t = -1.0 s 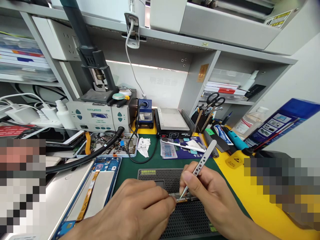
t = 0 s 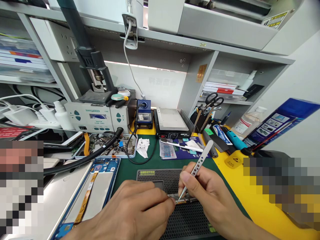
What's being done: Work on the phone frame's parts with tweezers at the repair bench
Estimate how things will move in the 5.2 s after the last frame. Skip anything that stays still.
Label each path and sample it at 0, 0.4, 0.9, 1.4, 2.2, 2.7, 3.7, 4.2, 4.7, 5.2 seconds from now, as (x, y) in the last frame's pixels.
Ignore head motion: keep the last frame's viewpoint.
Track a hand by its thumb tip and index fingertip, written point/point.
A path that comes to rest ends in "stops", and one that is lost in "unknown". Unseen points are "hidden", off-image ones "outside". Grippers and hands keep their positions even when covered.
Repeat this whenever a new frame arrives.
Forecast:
left hand: (166, 202)/(175, 214) (165, 204)/(174, 215) (164, 202)/(171, 214) (167, 206)/(172, 219) (164, 206)/(171, 214) (166, 203)/(169, 216) (166, 204)/(175, 215) (165, 206)/(170, 218) (163, 208)/(169, 220) (165, 203)/(172, 217)

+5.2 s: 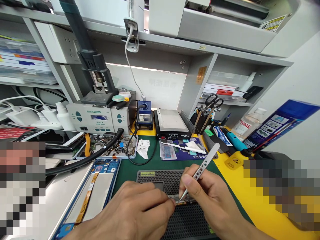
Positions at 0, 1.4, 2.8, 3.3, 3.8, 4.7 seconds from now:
phone frame with black screen: (174, 199) (174, 200) hidden hidden (178, 205) (177, 207)

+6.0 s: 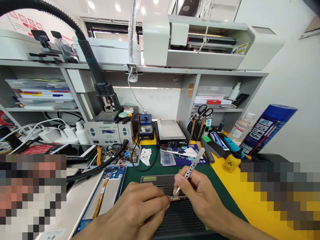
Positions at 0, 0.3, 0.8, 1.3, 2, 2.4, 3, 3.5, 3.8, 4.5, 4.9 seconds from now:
perforated metal tweezers: (189, 172) (189, 171) (191, 174) (190, 173) (189, 174) (189, 175) (189, 174) (213, 155) (216, 153) (174, 154) (181, 150)
phone frame with black screen: (171, 198) (171, 198) (171, 198) (171, 198) (172, 198) (172, 198) (171, 198) (171, 195) (156, 177) (153, 176) (163, 186)
left hand: (167, 203)/(176, 207) (166, 204)/(176, 207) (167, 203)/(176, 208) (166, 203)/(176, 207) (166, 199)/(172, 207) (164, 204)/(171, 209) (166, 204)/(174, 207) (164, 199)/(173, 202) (152, 172)/(153, 170) (158, 174)/(160, 171) (147, 160)/(157, 170)
right hand: (176, 173)/(180, 191) (177, 173)/(179, 190) (177, 177)/(181, 194) (177, 175)/(180, 192) (177, 175)/(179, 190) (178, 176)/(180, 191) (177, 174)/(180, 190) (194, 152)/(189, 164) (202, 144)/(191, 149) (160, 148)/(166, 143) (167, 148)/(169, 142)

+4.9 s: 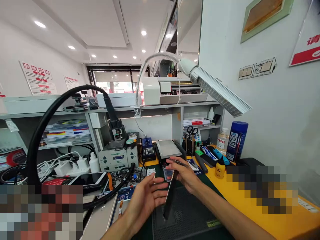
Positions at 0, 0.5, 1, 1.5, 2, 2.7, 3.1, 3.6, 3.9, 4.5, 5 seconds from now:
perforated metal tweezers: (179, 163) (173, 165) (186, 159) (187, 159) (180, 164) (185, 182) (179, 187) (179, 189) (180, 189) (182, 185) (181, 185)
phone frame with black screen: (170, 193) (171, 204) (155, 194) (150, 189) (143, 174) (158, 182) (158, 182) (158, 182) (157, 182) (153, 181) (150, 183)
left hand: (156, 173)/(164, 180) (175, 196)/(170, 191) (149, 178)/(174, 187) (140, 176)/(167, 178) (134, 166)/(154, 164) (159, 177)/(156, 170) (163, 180)/(158, 172) (162, 178)/(157, 171) (162, 178)/(157, 171) (142, 172)/(162, 170) (139, 174)/(167, 178)
right hand: (169, 163)/(169, 158) (166, 168)/(166, 159) (175, 153)/(174, 152) (173, 157)/(172, 163) (167, 165)/(167, 166) (171, 176)/(167, 172) (170, 182)/(166, 181) (170, 184)/(165, 182) (170, 186)/(164, 183) (175, 187)/(169, 179) unknown

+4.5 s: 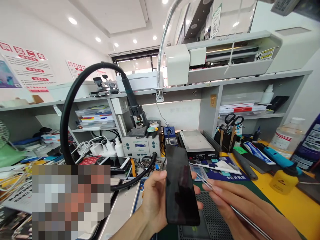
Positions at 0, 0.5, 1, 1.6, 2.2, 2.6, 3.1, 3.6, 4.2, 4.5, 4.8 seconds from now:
perforated metal tweezers: (230, 205) (230, 207) (229, 209) (220, 215) (222, 215) (237, 205) (229, 196) (228, 193) (234, 205) (237, 193) (239, 195)
phone frame with black screen: (181, 185) (178, 188) (190, 193) (186, 190) (185, 184) (177, 177) (181, 181) (189, 194) (196, 206) (195, 197) (196, 193)
left hand: (166, 171)/(193, 171) (163, 173)/(201, 186) (185, 190)/(195, 178) (193, 185)/(185, 169) (193, 188)/(180, 168) (187, 183)/(168, 163) (190, 188)/(171, 167) (191, 181)/(190, 177) (198, 188)/(196, 180) (189, 180)/(191, 176) (189, 179)/(190, 179)

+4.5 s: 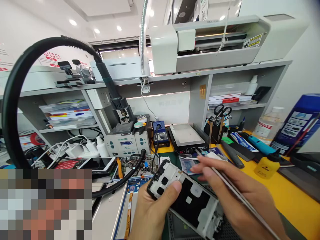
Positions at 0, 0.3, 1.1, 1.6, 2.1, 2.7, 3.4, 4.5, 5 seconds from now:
perforated metal tweezers: (233, 190) (236, 194) (210, 205) (210, 206) (213, 208) (213, 209) (273, 185) (266, 199) (250, 187)
phone frame with black screen: (186, 199) (187, 195) (191, 196) (191, 196) (192, 198) (192, 198) (191, 190) (192, 194) (188, 189)
left hand: (179, 180)/(182, 174) (179, 179)/(180, 178) (184, 186)/(173, 172) (183, 187)/(174, 173) (186, 188)/(178, 177) (190, 188)/(182, 180) (181, 180)/(165, 163) (185, 182)/(178, 167) (179, 178)/(174, 163)
right hand: (205, 172)/(199, 161) (217, 180)/(205, 161) (198, 193)/(200, 199) (198, 195)/(198, 201) (196, 193)/(198, 197) (195, 193)/(197, 199) (232, 160)/(234, 158) (232, 174)/(234, 170) (226, 166)/(218, 170)

